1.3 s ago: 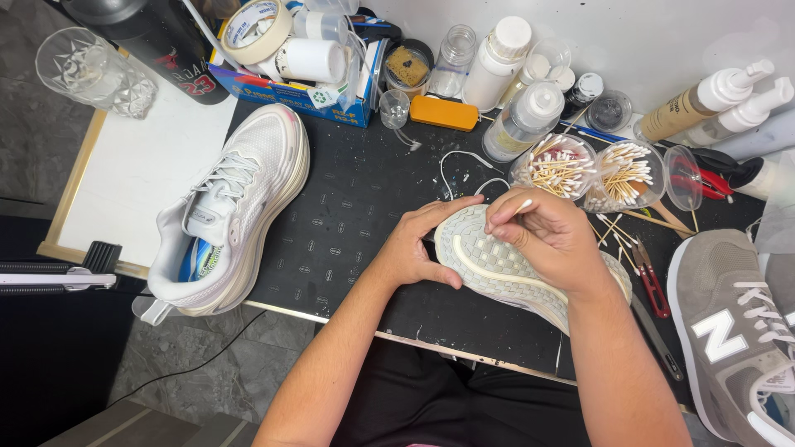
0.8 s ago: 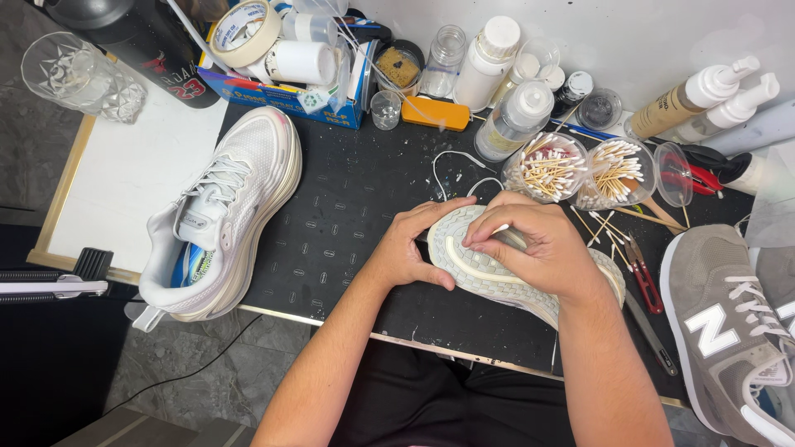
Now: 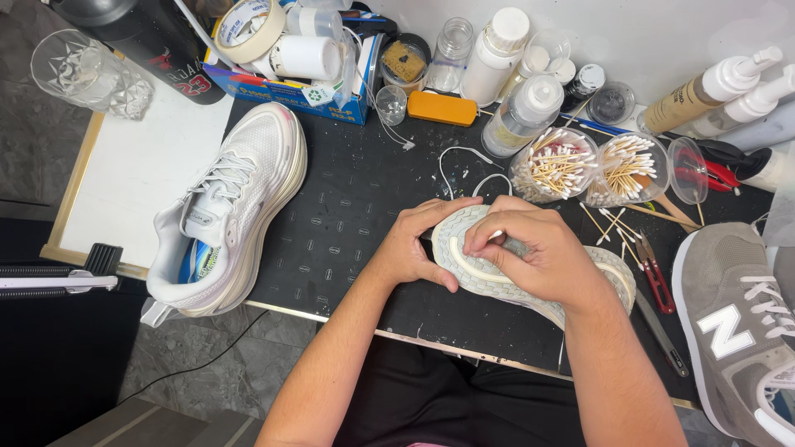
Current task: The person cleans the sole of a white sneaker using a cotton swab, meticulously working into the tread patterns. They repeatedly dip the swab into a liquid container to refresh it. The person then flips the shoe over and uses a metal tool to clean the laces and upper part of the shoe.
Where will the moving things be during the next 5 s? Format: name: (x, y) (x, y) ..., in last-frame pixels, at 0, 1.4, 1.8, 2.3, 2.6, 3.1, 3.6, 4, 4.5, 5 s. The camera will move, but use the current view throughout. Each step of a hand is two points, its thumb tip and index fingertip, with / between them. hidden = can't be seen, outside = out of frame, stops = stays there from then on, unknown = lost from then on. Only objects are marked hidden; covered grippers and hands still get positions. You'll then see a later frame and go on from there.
white sneaker with grey treaded sole: (532, 269) (531, 270) (537, 269) (536, 269) (538, 269) (544, 270) (548, 270) (548, 275) (551, 270) (534, 269)
wooden cotton swab: (487, 240) (493, 247) (545, 186) (582, 140) (571, 146) hidden hidden hidden hidden hidden
wooden cotton swab: hidden hidden hidden hidden hidden hidden hidden (619, 224) (682, 218) (600, 92)
right hand: (480, 253)/(478, 249) (480, 252)/(488, 249) (551, 189)/(537, 179) (573, 146)/(608, 139) (558, 147)/(579, 145) (604, 151)/(613, 144) (669, 233)/(669, 226) (619, 229)/(626, 240) (681, 215)/(682, 219) (587, 90)/(600, 87)

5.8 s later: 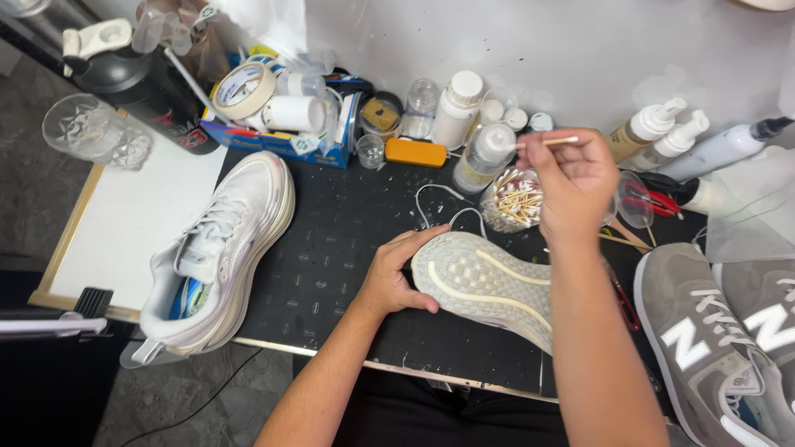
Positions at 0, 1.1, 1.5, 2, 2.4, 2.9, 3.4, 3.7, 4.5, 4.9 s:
wooden cotton swab: (547, 143) (451, 257) (454, 253) (454, 255) (455, 256) (457, 256) (457, 256) (471, 272) (478, 269) (479, 266)
right hand: (537, 145)/(548, 141) (449, 265)/(448, 258) (449, 264)/(449, 255) (449, 264)/(449, 256) (452, 263)/(450, 256) (450, 261)/(449, 254) (450, 266)/(450, 261) (462, 278)/(467, 274) (467, 270)/(473, 270) (466, 271)/(473, 271)

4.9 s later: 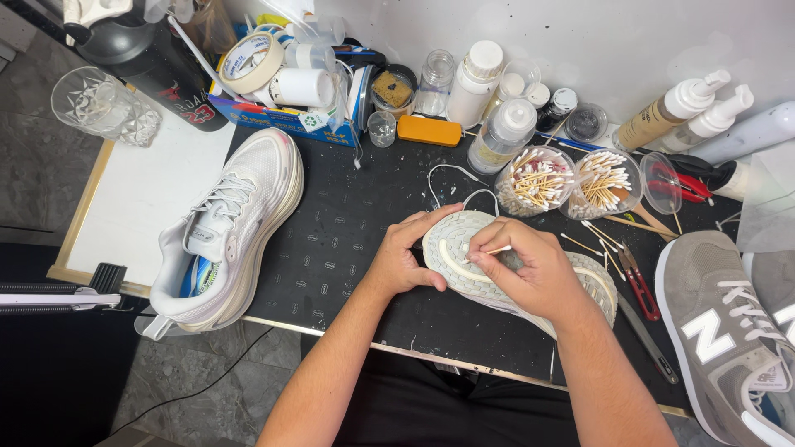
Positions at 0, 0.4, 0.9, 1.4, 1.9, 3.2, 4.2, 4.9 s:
wooden cotton swab: (491, 252) (487, 256) (492, 251) (480, 266) (486, 253) (488, 222) (559, 111) (470, 219)
right hand: (477, 257)/(484, 256) (474, 260)/(482, 256) (479, 255)/(487, 254) (471, 268)/(473, 268) (473, 259)/(474, 253) (478, 226)/(483, 223) (541, 110)/(553, 113) (456, 235)/(460, 228)

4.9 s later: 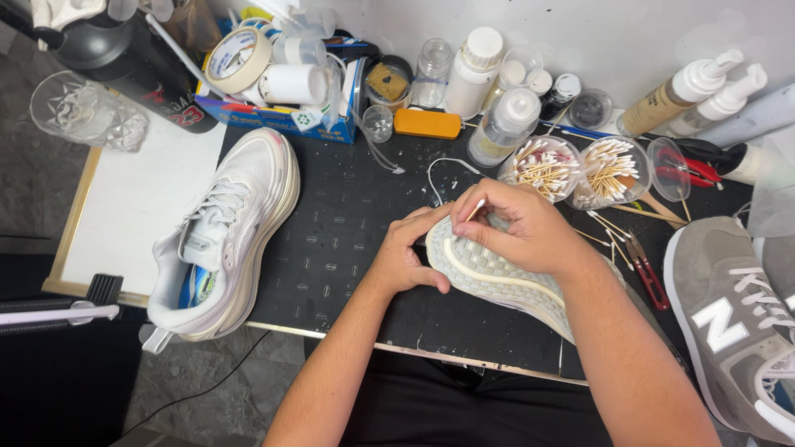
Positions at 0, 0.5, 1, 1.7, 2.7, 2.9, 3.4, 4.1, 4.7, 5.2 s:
wooden cotton swab: (472, 215) (466, 220) (467, 219) (467, 225) (474, 228) (487, 225) (482, 232) (572, 143) hidden hidden
right hand: (459, 231)/(462, 224) (454, 233)/(459, 226) (456, 233)/(461, 224) (456, 236)/(460, 231) (468, 240)/(470, 240) (479, 235)/(481, 234) (473, 242)/(476, 240) (564, 145)/(589, 130) (550, 151)/(556, 144) (652, 250)/(651, 243)

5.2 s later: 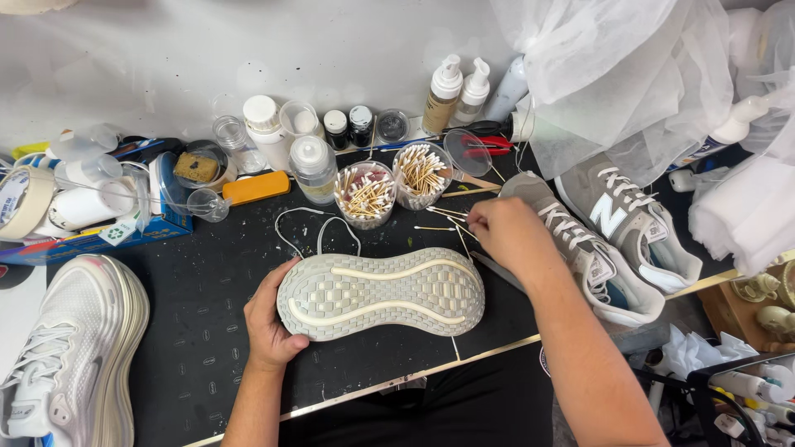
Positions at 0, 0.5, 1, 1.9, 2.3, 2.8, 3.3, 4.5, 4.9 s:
wooden cotton swab: (462, 223) (462, 227) (411, 160) (375, 154) (388, 151) (381, 152) (375, 151) (347, 160) (341, 165)
left hand: (307, 342)/(295, 261) (317, 341)/(302, 263) (316, 348)/(305, 266) (316, 156)/(304, 136) (317, 161)/(309, 139) (311, 160)/(302, 144) (299, 139)/(300, 136) (281, 183)/(275, 168) (268, 255)/(287, 240)
right hand: (473, 226)/(472, 220) (468, 235)/(477, 231) (405, 173)/(410, 147) (376, 154)/(381, 154) (390, 150)/(398, 142) (385, 150)/(394, 140) (384, 148)/(389, 148) (351, 168)/(359, 163) (339, 169)/(346, 168)

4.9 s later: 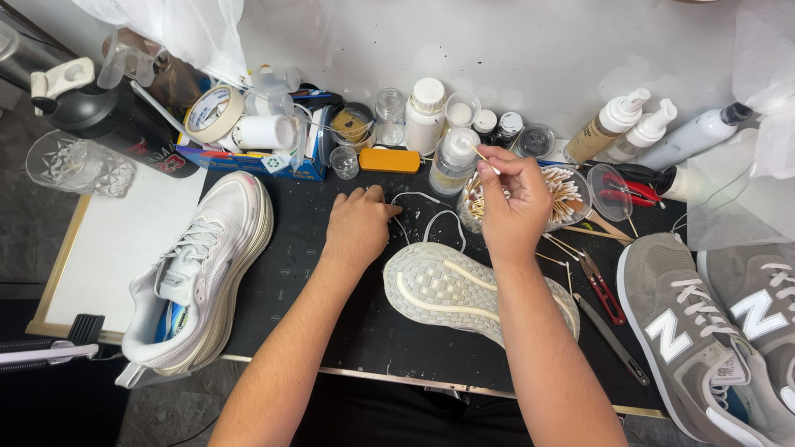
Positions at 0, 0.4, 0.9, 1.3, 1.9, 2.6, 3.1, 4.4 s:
wooden cotton swab: (486, 161) (488, 158) (449, 215) (438, 254) (446, 258) (442, 273) (431, 260) (407, 259)
left hand: (377, 220)/(397, 212) (373, 231)/(385, 225) (412, 347)/(402, 223) (419, 341)/(414, 236) (419, 337)/(417, 240) (420, 339)/(414, 236) stops
right hand: (482, 165)/(489, 166) (485, 162)/(496, 164) (453, 213)/(465, 204) (436, 263)/(442, 251) (438, 261)/(452, 256) (436, 273)/(463, 281) (425, 261)/(438, 258) (405, 268)/(410, 256)

